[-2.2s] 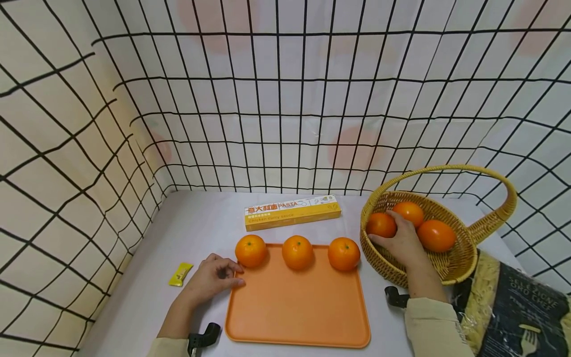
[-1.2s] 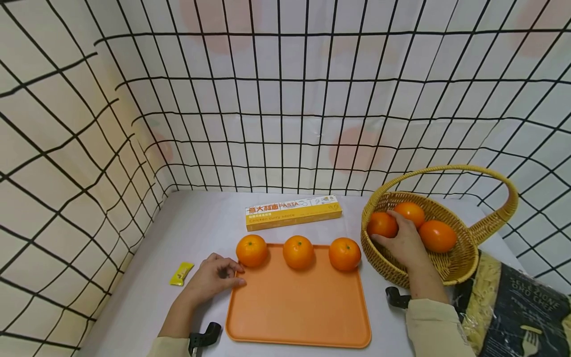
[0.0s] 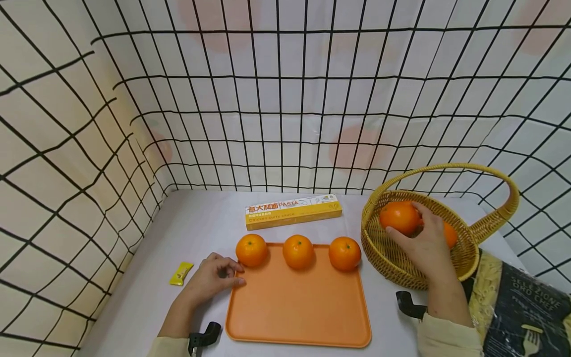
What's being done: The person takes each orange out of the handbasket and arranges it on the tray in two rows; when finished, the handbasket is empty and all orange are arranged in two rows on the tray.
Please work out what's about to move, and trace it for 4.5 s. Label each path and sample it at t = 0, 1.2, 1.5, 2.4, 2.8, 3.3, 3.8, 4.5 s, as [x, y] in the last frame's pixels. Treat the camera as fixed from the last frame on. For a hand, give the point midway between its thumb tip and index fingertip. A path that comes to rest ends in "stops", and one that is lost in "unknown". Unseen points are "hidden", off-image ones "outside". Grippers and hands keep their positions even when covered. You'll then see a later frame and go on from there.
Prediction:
orange: [400, 218] [395, 226] [389, 228] [347, 242] [322, 255] [301, 268] [281, 284] [253, 307]
right hand: [402, 213] [399, 222] [387, 224] [347, 239] [322, 253] [302, 267] [283, 281] [255, 305]

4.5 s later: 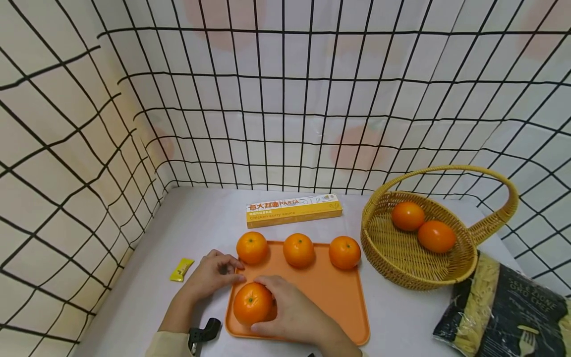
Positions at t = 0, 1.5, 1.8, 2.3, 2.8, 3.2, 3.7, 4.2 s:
orange: [253, 304] [240, 315] stops
right hand: [256, 302] [243, 313] [245, 307] [261, 290] [286, 274] [310, 265] [340, 252] [372, 247]

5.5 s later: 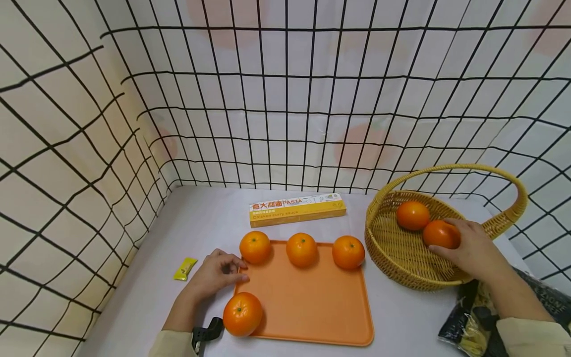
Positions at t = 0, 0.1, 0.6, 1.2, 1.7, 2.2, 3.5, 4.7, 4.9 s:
orange: [442, 235] [442, 235] [441, 234] [439, 233] [439, 233] [439, 234] [441, 237] [406, 238] [396, 242]
right hand: [440, 232] [440, 232] [437, 228] [435, 230] [436, 231] [437, 231] [438, 229] [405, 235] [395, 238]

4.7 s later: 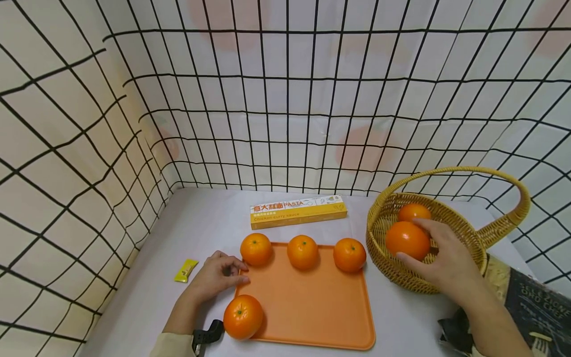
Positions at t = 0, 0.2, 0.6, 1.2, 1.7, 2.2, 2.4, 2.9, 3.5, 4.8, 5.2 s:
orange: [408, 241] [398, 244] [378, 250] [344, 265] [329, 276] [318, 285] [314, 289] [307, 300] [300, 310] [295, 320] [295, 320]
right hand: [406, 237] [397, 241] [376, 248] [342, 262] [323, 269] [314, 280] [310, 285] [302, 295] [296, 307] [292, 321] [292, 320]

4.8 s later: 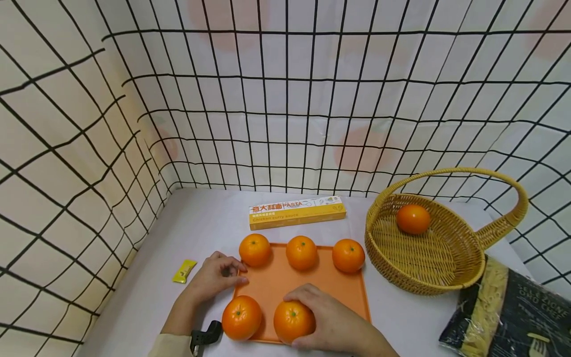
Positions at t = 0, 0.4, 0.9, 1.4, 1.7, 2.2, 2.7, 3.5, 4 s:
right hand: [291, 322] [291, 321] [303, 301] [334, 276] [358, 259] [385, 243] [403, 233] [415, 224] [417, 223]

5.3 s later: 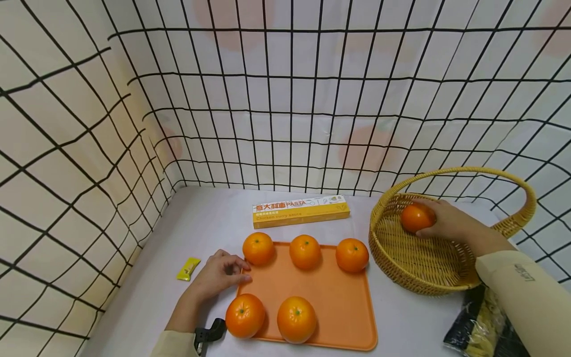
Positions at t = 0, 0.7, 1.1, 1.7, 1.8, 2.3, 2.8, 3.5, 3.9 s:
orange: [418, 218] [417, 219] [417, 219] [418, 221] [418, 221] [417, 222] [415, 229] [411, 241] [394, 256]
right hand: [416, 216] [413, 217] [413, 217] [415, 217] [415, 216] [416, 221] [414, 229] [409, 240] [390, 252]

